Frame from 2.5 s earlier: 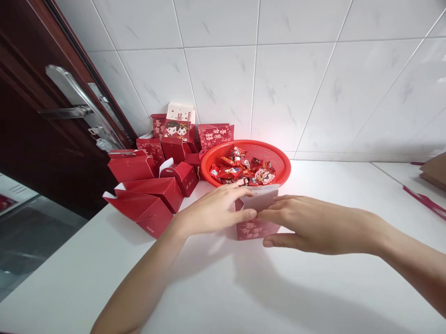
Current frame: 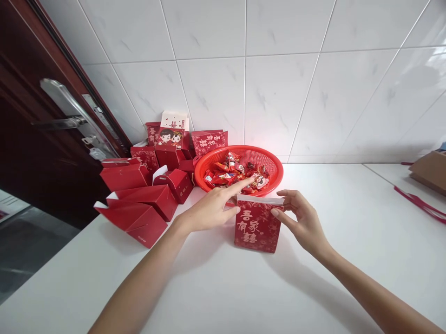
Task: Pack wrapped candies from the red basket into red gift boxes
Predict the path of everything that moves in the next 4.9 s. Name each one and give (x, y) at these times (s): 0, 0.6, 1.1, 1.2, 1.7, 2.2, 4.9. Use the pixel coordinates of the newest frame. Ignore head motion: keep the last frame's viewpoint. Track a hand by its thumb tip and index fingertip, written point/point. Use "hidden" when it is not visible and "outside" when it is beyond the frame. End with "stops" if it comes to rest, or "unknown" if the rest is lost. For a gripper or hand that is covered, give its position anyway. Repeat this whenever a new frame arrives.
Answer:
left hand: (239, 207)/(253, 181) (243, 202)/(254, 195) (241, 203)/(255, 199) (244, 204)/(254, 198) (247, 204)/(251, 198) (248, 202)/(252, 201) (263, 247)/(272, 245)
right hand: (273, 207)/(277, 195) (273, 204)/(265, 202) (273, 199)/(267, 206) (273, 199)/(266, 205) (274, 203)/(268, 208) (274, 203)/(266, 203) (344, 186)/(339, 177)

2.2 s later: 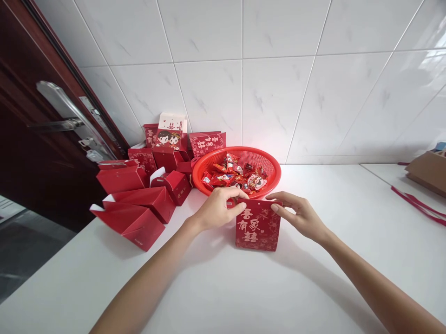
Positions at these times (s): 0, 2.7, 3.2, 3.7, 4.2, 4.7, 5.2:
red floral gift box with Chinese characters: (257, 225) hidden hidden hidden (424, 204) stops
plain red gift box with oval window: (133, 226) (133, 226) (133, 226) (60, 271) (246, 229) (258, 225) (257, 233)
left hand: (245, 203)/(249, 203) (260, 249)/(270, 247) (97, 207)/(96, 209) (68, 210)/(77, 204) (238, 190)/(236, 186) (249, 197)/(248, 194) (246, 207)/(249, 198)
right hand: (271, 204)/(264, 204) (341, 187)/(336, 178) (250, 325)/(242, 331) (257, 301)/(241, 314) (269, 242)/(268, 214) (280, 216)/(266, 207) (276, 227)/(266, 229)

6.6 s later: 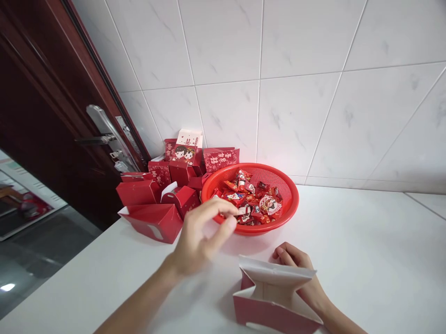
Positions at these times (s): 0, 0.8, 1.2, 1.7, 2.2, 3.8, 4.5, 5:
red candy packet with white stripes: hidden hidden (247, 188) (252, 213) (252, 190) (257, 188) hidden hidden
left hand: (233, 218)/(238, 219) (243, 220)/(249, 209) (251, 207)/(259, 196) (251, 216)/(255, 206) (254, 198)/(247, 197) (233, 178)/(233, 178) (254, 214)/(256, 207) (248, 189)/(246, 193)

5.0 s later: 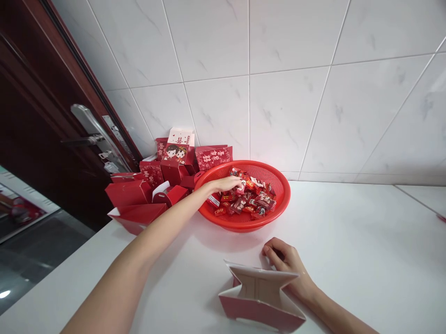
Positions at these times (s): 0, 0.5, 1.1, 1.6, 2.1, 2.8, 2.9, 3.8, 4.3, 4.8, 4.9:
candy packet with round pink and white label: hidden hidden (267, 202) (261, 206) (243, 194) (257, 205) stops
left hand: (241, 186)/(239, 190) (245, 182)/(248, 185) (262, 205)/(266, 191) (252, 212)/(258, 202) (250, 192)/(234, 188) (241, 201)/(253, 197) (241, 198)/(253, 195) (244, 215)/(239, 205) (249, 204)/(241, 202) (252, 195)/(242, 195) (251, 196)/(241, 196)

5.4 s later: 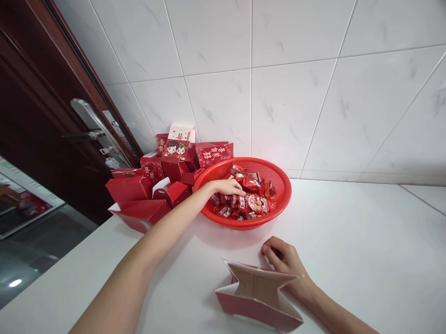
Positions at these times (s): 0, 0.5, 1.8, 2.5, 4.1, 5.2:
bunch of red and white wrapped candies: hidden hidden hidden (253, 175) (261, 173) (264, 171)
left hand: (251, 199)/(238, 199) (251, 200)/(231, 196) (244, 188)/(244, 190) (250, 186)/(247, 189) (248, 173)/(252, 166) unknown
right hand: (264, 245)/(265, 258) (263, 245)/(264, 258) (243, 192)/(240, 187) (248, 176)/(251, 177) (256, 171)/(259, 169) (261, 168)/(262, 168)

